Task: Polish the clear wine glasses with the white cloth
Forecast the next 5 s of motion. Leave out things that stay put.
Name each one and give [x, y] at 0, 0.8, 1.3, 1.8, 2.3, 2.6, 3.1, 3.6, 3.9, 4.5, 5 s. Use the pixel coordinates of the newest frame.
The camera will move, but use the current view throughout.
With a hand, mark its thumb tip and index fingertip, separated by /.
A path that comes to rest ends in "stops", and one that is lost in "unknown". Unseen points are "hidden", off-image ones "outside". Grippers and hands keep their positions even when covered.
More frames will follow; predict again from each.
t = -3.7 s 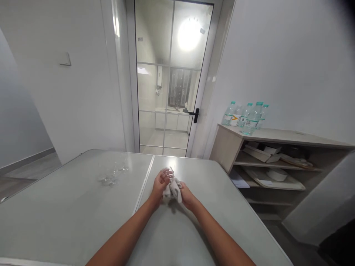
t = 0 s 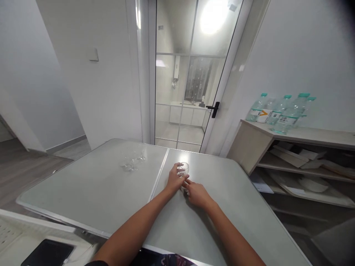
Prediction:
white cloth: [186, 191] [201, 181] [204, 183] [200, 183] [187, 198] [188, 197] [188, 186] [191, 171] [189, 174] [192, 168] [194, 174]
clear wine glass: [183, 172] [204, 169] [209, 171] stops
clear wine glass: [130, 162] [130, 162] [129, 161] [128, 160] [161, 163] [181, 165] [174, 164] [175, 164] [179, 166] [184, 169] [189, 174]
left hand: [189, 176]/[184, 166] [147, 155]/[144, 149] [134, 154]/[128, 155] [136, 155]/[134, 156] unknown
right hand: [191, 195]/[179, 183] [205, 187]/[200, 178] [206, 184]/[204, 183] [203, 186]/[200, 185] [183, 182]/[181, 172] [184, 178]/[183, 179] [194, 173]/[190, 169] [198, 172]/[197, 167] [195, 175]/[196, 171] [199, 172]/[201, 170] [198, 173]/[195, 169]

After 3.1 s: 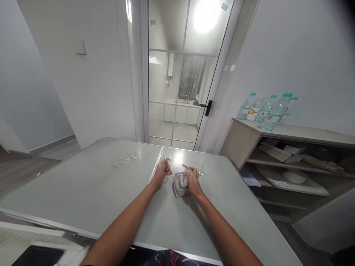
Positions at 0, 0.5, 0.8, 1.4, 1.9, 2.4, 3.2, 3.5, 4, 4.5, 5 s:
white cloth: [181, 184] [184, 169] [182, 172] [184, 166] [186, 171] [187, 172] [190, 174] [188, 174] [190, 173] [189, 177] [200, 168]
clear wine glass: [167, 163] [168, 162] [172, 164] [177, 168] [182, 171] [183, 173] [185, 175] [183, 175] [185, 174] [183, 177] [179, 166]
left hand: [166, 159]/[170, 161] [170, 163]/[172, 165] [177, 168]/[174, 168] [178, 174]/[178, 166] [180, 179]/[182, 168] [183, 179]/[184, 170] [181, 175]/[181, 180] [181, 175]/[180, 180] [183, 177]/[182, 176] [183, 177]/[181, 183] [183, 172]/[180, 165]
right hand: [187, 170]/[183, 167] [190, 169]/[190, 165] [188, 172]/[189, 169] [192, 170]/[194, 168] [191, 171]/[188, 167] [192, 169]/[188, 166] [194, 169]/[192, 168] [192, 169]/[193, 173] [193, 168]/[194, 168] [193, 170]/[192, 170] [202, 165]/[204, 162]

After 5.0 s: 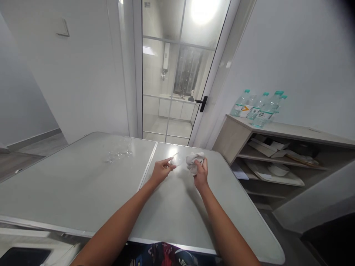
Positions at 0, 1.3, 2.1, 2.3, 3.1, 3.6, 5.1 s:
white cloth: [194, 163] [186, 166] [179, 165] [181, 164] [175, 165] [173, 178] [172, 178]
clear wine glass: [174, 161] [180, 168] [180, 172] [179, 170] [180, 176] [176, 178] [169, 167]
left hand: [177, 167]/[174, 160] [177, 174]/[175, 176] [181, 169]/[182, 169] [178, 167]/[180, 166] [179, 169]/[174, 161] [177, 165]/[176, 161] [174, 164]/[170, 161]
right hand: [196, 160]/[198, 157] [181, 170]/[183, 161] [190, 162]/[184, 158] [188, 163]/[182, 159] [182, 163]/[178, 163] [178, 165]/[173, 168] [171, 175]/[173, 174]

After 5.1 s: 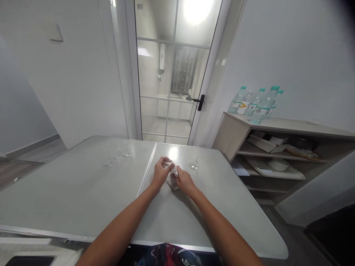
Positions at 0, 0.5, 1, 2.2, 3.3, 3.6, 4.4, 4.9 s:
white cloth: [173, 179] [171, 177] [178, 168] [174, 193] [182, 188] [183, 188] [183, 189] [171, 184]
clear wine glass: [169, 168] [167, 166] [162, 165] [164, 163] [187, 161] stops
left hand: [174, 164]/[169, 161] [172, 163]/[169, 159] [170, 163]/[167, 158] [171, 163]/[163, 155] [161, 158]/[161, 158] [161, 158]/[162, 160] [159, 159]/[162, 162] [158, 159]/[160, 161]
right hand: [171, 175]/[173, 174] [173, 174]/[173, 173] [183, 163]/[182, 165] [175, 190]/[169, 179] [182, 182]/[181, 173] [184, 180]/[183, 173] [184, 181]/[182, 175] [174, 186]/[170, 181]

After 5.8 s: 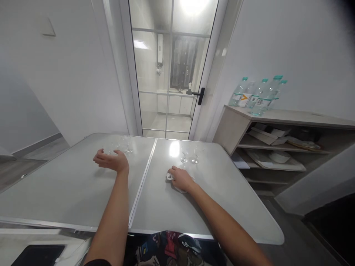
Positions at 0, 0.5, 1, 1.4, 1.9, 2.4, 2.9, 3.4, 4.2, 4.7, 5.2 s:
white cloth: [171, 179] [171, 178] [174, 181] [169, 170] [175, 167] [170, 169] [169, 167] [177, 161] [176, 168] [188, 153] [179, 162]
clear wine glass: [109, 154] [109, 154] [117, 145] [160, 153] [160, 155] [154, 153] [150, 151] [152, 153] [155, 155] [164, 153] [172, 162]
left hand: [116, 153]/[104, 150] [118, 152]/[105, 152] [121, 145]/[118, 144] [168, 156]/[164, 152] [169, 158]/[164, 156] [163, 153]/[158, 151] [159, 150]/[155, 150] [158, 148]/[154, 148] [163, 152]/[158, 151] [165, 151]/[164, 152] [175, 170]/[172, 161]
right hand: [175, 180]/[170, 175] [175, 180]/[170, 176] [170, 171]/[168, 171] [178, 159]/[175, 160] [180, 159]/[178, 159] [181, 158]/[169, 163] [175, 170]/[174, 159] unknown

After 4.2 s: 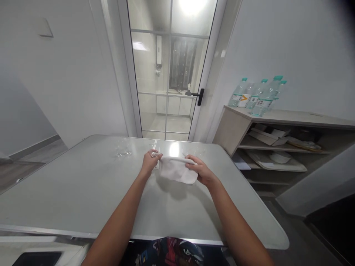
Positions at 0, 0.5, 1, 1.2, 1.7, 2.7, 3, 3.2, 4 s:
white cloth: [177, 170] [189, 155] [180, 165] [180, 167] [181, 163] [178, 165] [181, 161] [179, 167] [183, 162]
clear wine glass: [155, 157] [164, 155] [173, 164] [175, 166] [173, 162] [172, 162] [175, 160] [172, 164] [174, 161]
left hand: [163, 154]/[158, 153] [165, 153]/[165, 154] [176, 172]/[172, 163] [176, 173]/[173, 164] [166, 159]/[166, 162] [161, 154]/[160, 159] [166, 159]/[162, 162] [163, 156]/[160, 161] [161, 156]/[161, 161]
right hand: [187, 164]/[185, 162] [200, 152]/[194, 150] [179, 176]/[179, 155] [179, 174]/[178, 154] [182, 161]/[185, 153] [179, 170]/[175, 159] [184, 166]/[181, 153] [179, 173]/[179, 155] [180, 167]/[182, 155]

